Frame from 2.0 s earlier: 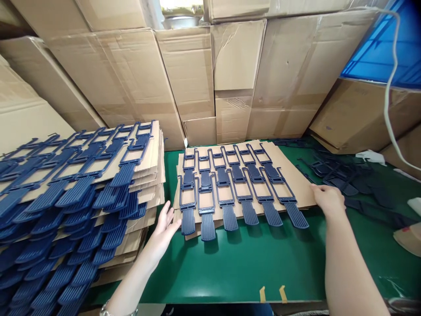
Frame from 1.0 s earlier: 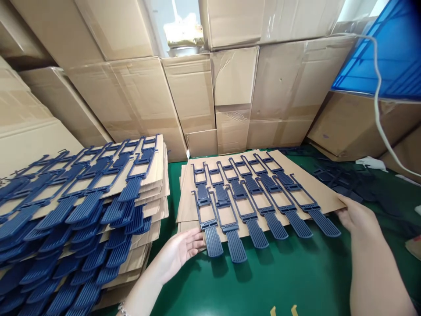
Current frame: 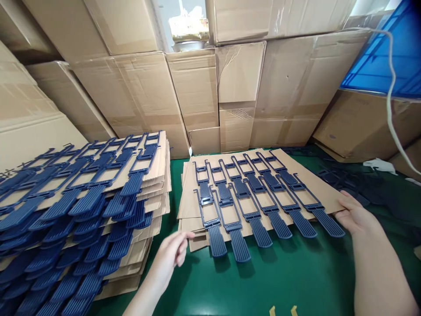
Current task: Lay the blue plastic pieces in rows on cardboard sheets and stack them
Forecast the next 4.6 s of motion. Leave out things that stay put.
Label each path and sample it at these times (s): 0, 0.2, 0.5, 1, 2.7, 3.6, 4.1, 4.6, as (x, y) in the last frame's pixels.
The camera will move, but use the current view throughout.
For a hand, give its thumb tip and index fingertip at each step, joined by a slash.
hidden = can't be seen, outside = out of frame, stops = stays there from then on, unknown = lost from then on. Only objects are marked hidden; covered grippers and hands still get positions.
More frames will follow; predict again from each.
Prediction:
cardboard sheet with rows of blue pieces: (255, 195) (255, 194) (254, 192) (254, 190) (255, 192) (251, 192) (251, 187) (243, 165)
left hand: (188, 230)/(195, 235) (202, 202)/(205, 197) (220, 190)/(213, 179) (224, 191)/(216, 179) (205, 227)/(210, 223) (198, 220)/(196, 208) (197, 212)/(197, 199) (154, 194)/(162, 177)
right hand: (336, 202)/(340, 191) (336, 203)/(340, 192) (336, 202)/(340, 191) (337, 201)/(341, 192) (336, 208)/(341, 201) (324, 214)/(329, 205) (332, 207)/(335, 198) (346, 177)/(342, 172)

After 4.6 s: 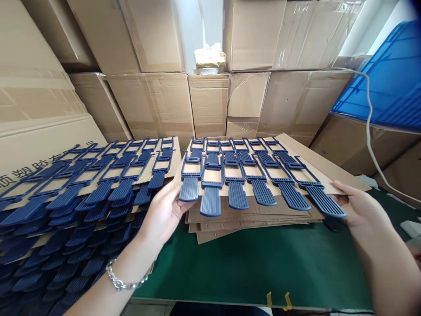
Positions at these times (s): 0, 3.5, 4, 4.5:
cardboard sheet with rows of blue pieces: (247, 171) (112, 162) stops

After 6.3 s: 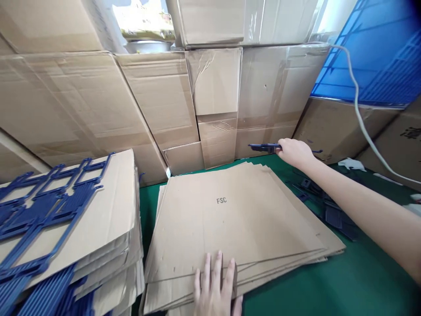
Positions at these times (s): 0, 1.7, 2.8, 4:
bunch of blue plastic pieces: (276, 148) (210, 296) (196, 301) (198, 314)
left hand: (228, 288)/(234, 259) (239, 307)/(246, 311) (225, 296)/(234, 286) (219, 299)/(223, 295)
right hand: (279, 148)/(281, 149) (307, 196)/(311, 187) (324, 166)/(318, 161) (222, 277)/(212, 245)

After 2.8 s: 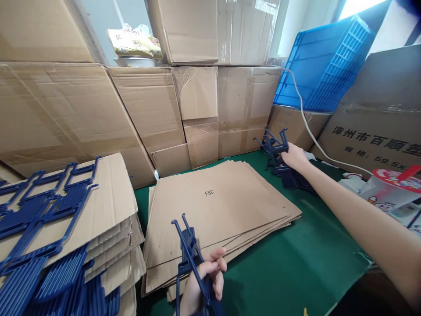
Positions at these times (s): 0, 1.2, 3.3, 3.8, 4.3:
bunch of blue plastic pieces: (194, 268) (196, 277) hidden hidden (190, 269)
handful of blue plastic pieces: hidden (287, 181) (278, 171) (280, 161) hidden
left hand: (217, 259)/(223, 251) (213, 261)/(215, 256) unknown
right hand: (283, 156)/(279, 153) (214, 247)/(203, 227) (277, 170)/(283, 171) (279, 159)/(284, 157) unknown

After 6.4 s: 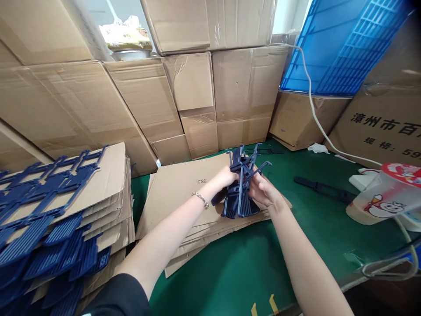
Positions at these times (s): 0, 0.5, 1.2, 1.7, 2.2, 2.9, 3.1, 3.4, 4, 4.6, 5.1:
bunch of blue plastic pieces: (241, 184) (239, 192) (237, 195) (237, 195) (242, 192) (240, 193) (237, 195) (238, 196) (233, 195) (224, 214) (229, 214)
blue plastic piece: hidden hidden (184, 186) (181, 202) (181, 202) (167, 206) (166, 198) (164, 193) stops
blue plastic piece: hidden hidden hidden hidden hidden hidden hidden hidden hidden (173, 214) (161, 256)
left hand: (240, 179)/(242, 176) (242, 177)/(240, 174) (182, 186)/(189, 181) (178, 211)/(168, 199) (192, 226)/(178, 214) (179, 224)/(178, 210) (172, 216)/(174, 204) (175, 207)/(176, 194) (231, 199)/(229, 201) (183, 223)/(181, 218) (183, 285)/(170, 250)
right hand: (250, 178)/(241, 170) (239, 177)/(243, 171) (234, 186)/(235, 183) (236, 187)/(235, 184) (242, 183)/(242, 180) (240, 185)/(240, 181) (238, 185)/(238, 183) (237, 186)/(238, 183) (233, 182)/(233, 179) (220, 197)/(223, 199) (223, 201)/(223, 198)

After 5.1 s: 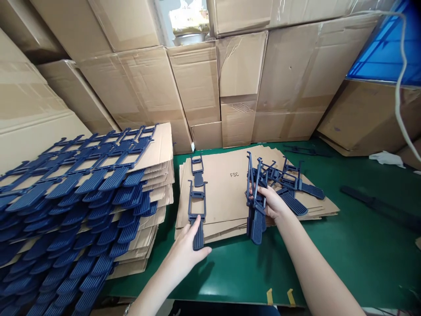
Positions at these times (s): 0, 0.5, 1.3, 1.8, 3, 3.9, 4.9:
bunch of blue plastic pieces: (257, 200) (257, 199) (244, 192) hidden (258, 188) (254, 185) hidden
blue plastic piece: hidden hidden hidden (216, 163) (212, 165) (211, 169) (211, 169)
blue plastic piece: hidden hidden hidden hidden hidden (245, 191) (218, 274)
left hand: (207, 244)/(198, 215) (201, 228)/(194, 206) (231, 194)/(234, 190) (217, 169)/(218, 167) (223, 173)/(221, 167) (246, 210)/(245, 210) (188, 278)/(193, 264)
right hand: (253, 187)/(252, 184) (253, 186)/(253, 184) (242, 185)/(242, 187) unknown

